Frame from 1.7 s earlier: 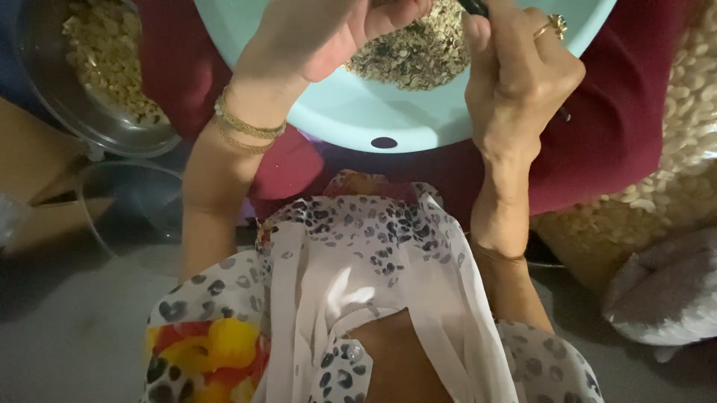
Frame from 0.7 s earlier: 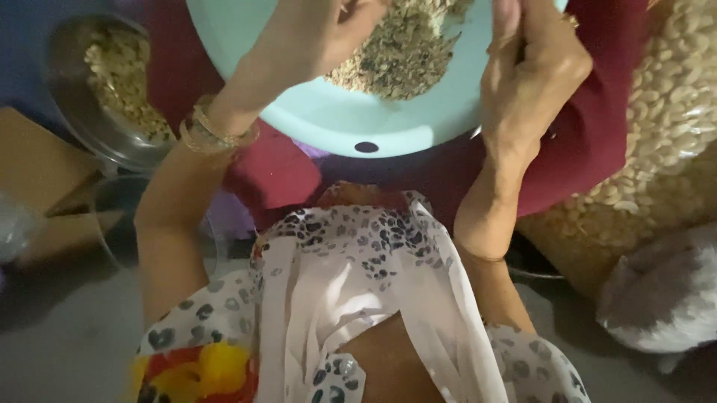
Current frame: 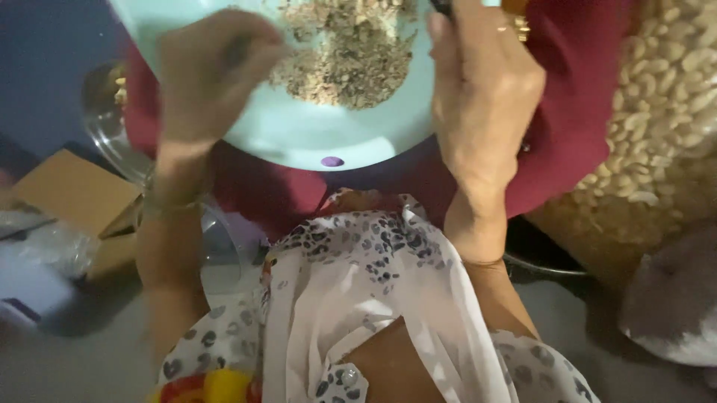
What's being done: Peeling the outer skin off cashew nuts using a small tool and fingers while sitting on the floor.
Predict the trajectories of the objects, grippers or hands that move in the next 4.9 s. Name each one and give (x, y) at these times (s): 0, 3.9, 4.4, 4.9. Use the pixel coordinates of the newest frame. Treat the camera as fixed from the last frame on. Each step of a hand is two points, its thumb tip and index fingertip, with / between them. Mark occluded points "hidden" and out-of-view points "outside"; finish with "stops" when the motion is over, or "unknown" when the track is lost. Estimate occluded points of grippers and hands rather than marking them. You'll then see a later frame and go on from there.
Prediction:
small black-handled peeling knife: (441, 6) (429, 29) (350, 44) (206, 137)
cashew nut: hidden hidden (312, 46) (195, 151)
left hand: (272, 43)/(266, 32) (358, 13)/(364, 15) (303, 79)/(305, 31) (196, 169)/(188, 138)
right hand: (428, 16)/outside (391, 8)/(407, 2) (318, 67)/(335, 28) (195, 160)/(195, 143)

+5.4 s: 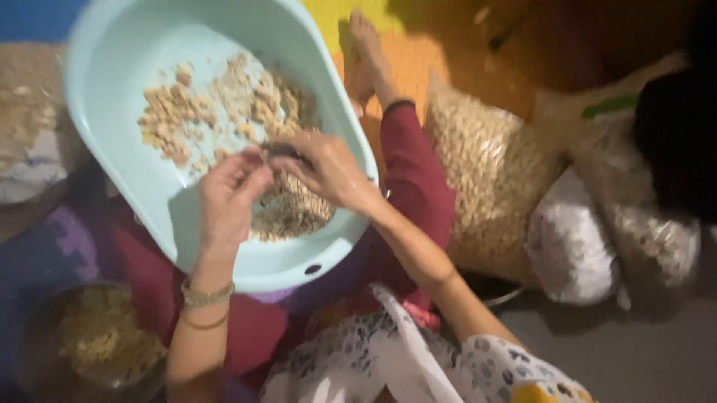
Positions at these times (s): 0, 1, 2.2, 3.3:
small black-handled peeling knife: (282, 151) (422, 75) (383, 79) hidden
cashew nut: (266, 156) (365, 66) (346, 57) hidden
left hand: (265, 175)/(261, 152) (362, 93)/(360, 52) (347, 70)/(343, 57) (345, 78)/(342, 71)
right hand: (281, 167)/(275, 144) (387, 80)/(399, 47) (387, 87)/(384, 72) (396, 71)/(397, 82)

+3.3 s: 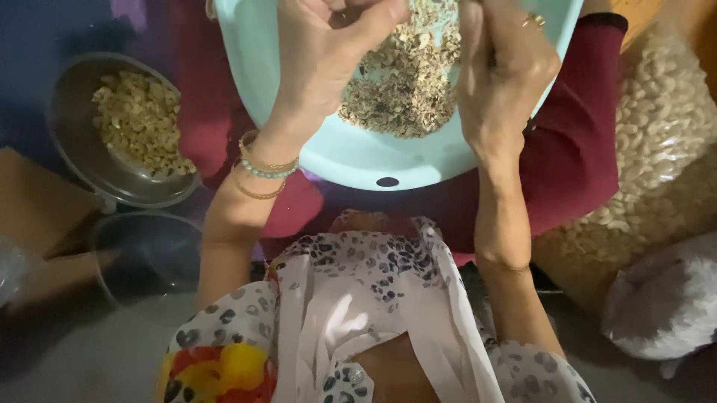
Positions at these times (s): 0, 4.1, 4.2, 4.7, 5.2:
small black-handled peeling knife: hidden hidden (447, 16) (440, 28) (437, 27)
left hand: (401, 8)/outside (385, 9)/outside (384, 13)/outside (381, 18)/outside (382, 21)/(392, 8)
right hand: (466, 4)/(459, 24) (459, 7)/(464, 55) (445, 26)/(430, 29) (442, 39)/(430, 27) (438, 32)/(436, 9)

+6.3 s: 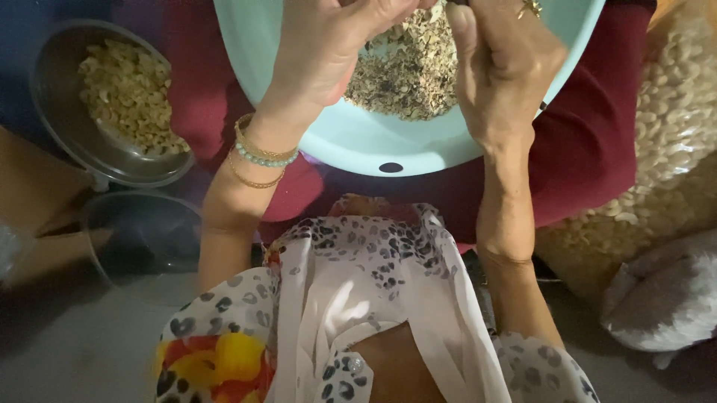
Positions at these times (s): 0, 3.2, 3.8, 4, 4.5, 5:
small black-handled peeling knife: (457, 2) (469, 2) (477, 0) outside (460, 9) (458, 3)
left hand: outside outside (411, 2)/outside outside outside outside
right hand: (457, 13)/(439, 1) (464, 11)/outside outside (477, 9)/(471, 8) (462, 20)/outside (465, 3)/outside

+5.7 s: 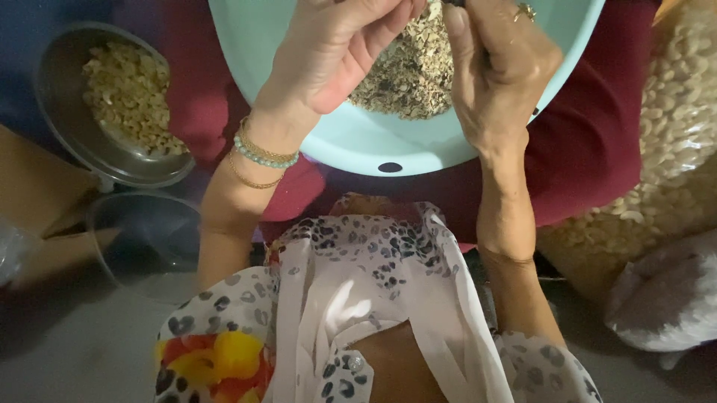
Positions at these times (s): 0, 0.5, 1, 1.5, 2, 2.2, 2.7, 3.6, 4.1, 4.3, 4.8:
small black-handled peeling knife: (454, 2) (450, 1) (454, 4) (457, 6) (453, 14) (450, 8) (452, 7) (455, 3) (480, 33) (480, 27) (497, 26)
cashew nut: hidden hidden hidden (420, 2) (417, 5) hidden hidden hidden (431, 14) hidden hidden
left hand: outside outside outside outside (392, 5)/outside outside outside outside (402, 3)/outside (408, 6)/outside (426, 24)/outside
right hand: (451, 10)/outside outside outside/(485, 6) (461, 20)/outside (454, 23)/outside (450, 15)/outside outside outside (422, 26)/outside (431, 15)/outside (452, 6)/outside

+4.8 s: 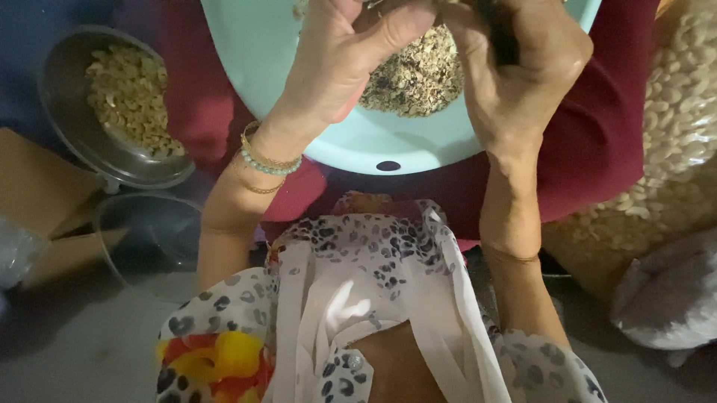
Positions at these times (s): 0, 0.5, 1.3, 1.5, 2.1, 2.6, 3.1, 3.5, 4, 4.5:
small black-handled peeling knife: (497, 27) (465, 29) (479, 24) (442, 31) (443, 15) (447, 24) (451, 7) (454, 6) (456, 13) (445, 30)
left hand: (424, 26)/outside (422, 34)/(428, 4) (396, 15)/outside (393, 13)/outside (403, 17)/outside (405, 11)/outside (401, 15)/outside (390, 13)/outside outside (383, 4)/outside
right hand: (452, 7)/outside (469, 22)/outside (474, 39)/(456, 26) (444, 39)/(436, 29) (446, 22)/(445, 6) (445, 36)/(436, 24) (448, 21)/outside (453, 22)/(435, 7) (457, 26)/(441, 9) (443, 40)/(435, 36)

